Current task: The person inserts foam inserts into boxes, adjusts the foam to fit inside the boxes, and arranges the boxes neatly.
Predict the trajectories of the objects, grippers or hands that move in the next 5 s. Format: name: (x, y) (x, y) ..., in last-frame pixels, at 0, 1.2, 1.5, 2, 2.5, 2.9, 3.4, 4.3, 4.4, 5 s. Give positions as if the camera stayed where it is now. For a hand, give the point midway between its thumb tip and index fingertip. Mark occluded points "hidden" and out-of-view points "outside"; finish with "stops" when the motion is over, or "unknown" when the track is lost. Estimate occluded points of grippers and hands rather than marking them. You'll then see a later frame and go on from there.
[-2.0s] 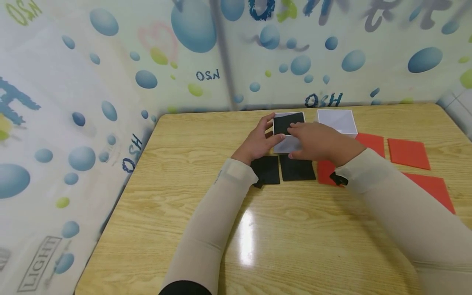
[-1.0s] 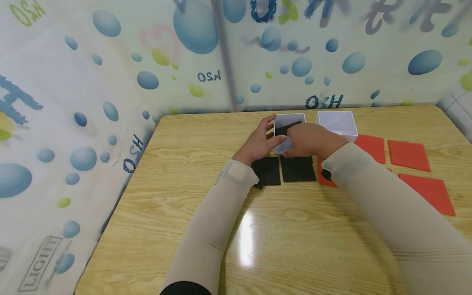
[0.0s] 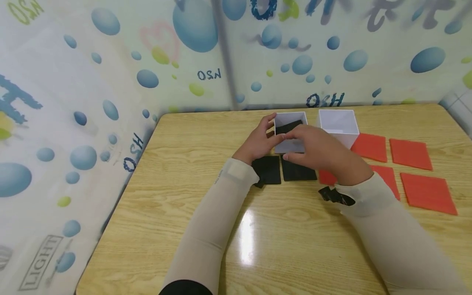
right hand: (282, 147) (270, 169) (269, 170) (267, 172) (268, 173) (267, 173) (266, 177) (266, 174) stops

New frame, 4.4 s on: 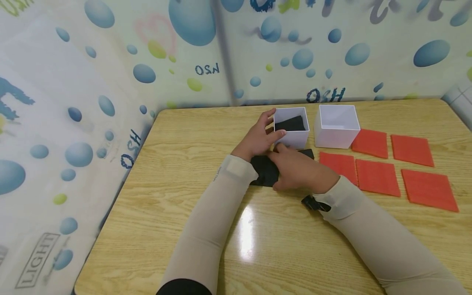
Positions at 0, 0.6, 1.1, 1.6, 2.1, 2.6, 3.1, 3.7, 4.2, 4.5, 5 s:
black foam square: (266, 171) (266, 171) (266, 173) (266, 174) (267, 169) (267, 169) (267, 170) (272, 164) (287, 157) (302, 148) (303, 127)
right hand: (265, 170) (262, 170) (262, 172) (263, 175) (265, 167) (265, 167) (264, 169) (272, 162) (285, 155) (301, 144) (305, 123)

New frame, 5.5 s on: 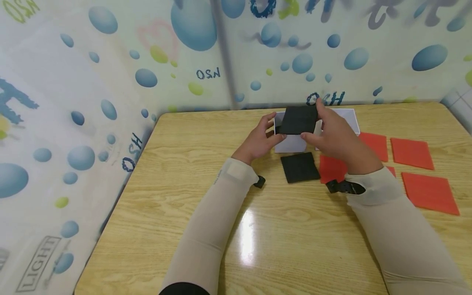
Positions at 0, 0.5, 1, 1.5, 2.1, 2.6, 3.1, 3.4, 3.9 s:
black foam square: (299, 120) (289, 122) (287, 121) (290, 120) (290, 122) stops
right hand: (305, 116) (301, 121) (283, 133) (275, 142) (281, 141) (282, 143) (282, 143) (283, 144) (285, 138)

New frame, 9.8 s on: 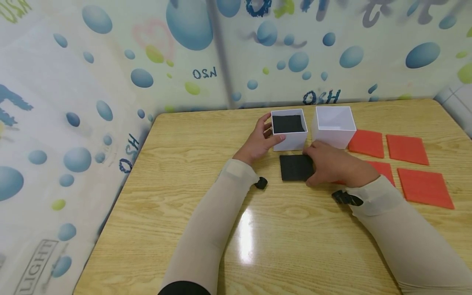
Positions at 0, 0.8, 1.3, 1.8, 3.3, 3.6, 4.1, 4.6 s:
black foam square: (297, 167) (296, 164) (292, 159) (295, 160) (293, 128) stops
right hand: (301, 170) (300, 167) (297, 161) (300, 160) (301, 134) (294, 141) (290, 147) (293, 142)

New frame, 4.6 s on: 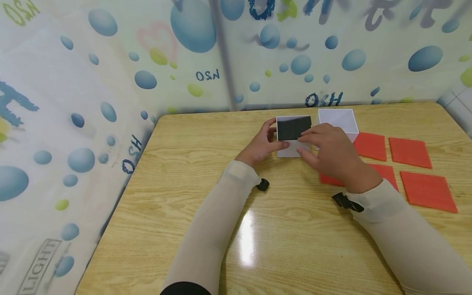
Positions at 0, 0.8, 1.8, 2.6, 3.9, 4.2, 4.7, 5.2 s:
white open box: (294, 138) (294, 137) (294, 137) (282, 133) stops
black foam square: (294, 129) (294, 129) (293, 129) (280, 126) stops
left hand: (280, 130) (280, 130) (280, 130) (267, 127) (319, 96) (333, 103) (324, 118) (323, 120)
right hand: (295, 144) (292, 148) (288, 153) (305, 131) (375, 141) (369, 143) (357, 149) (348, 152)

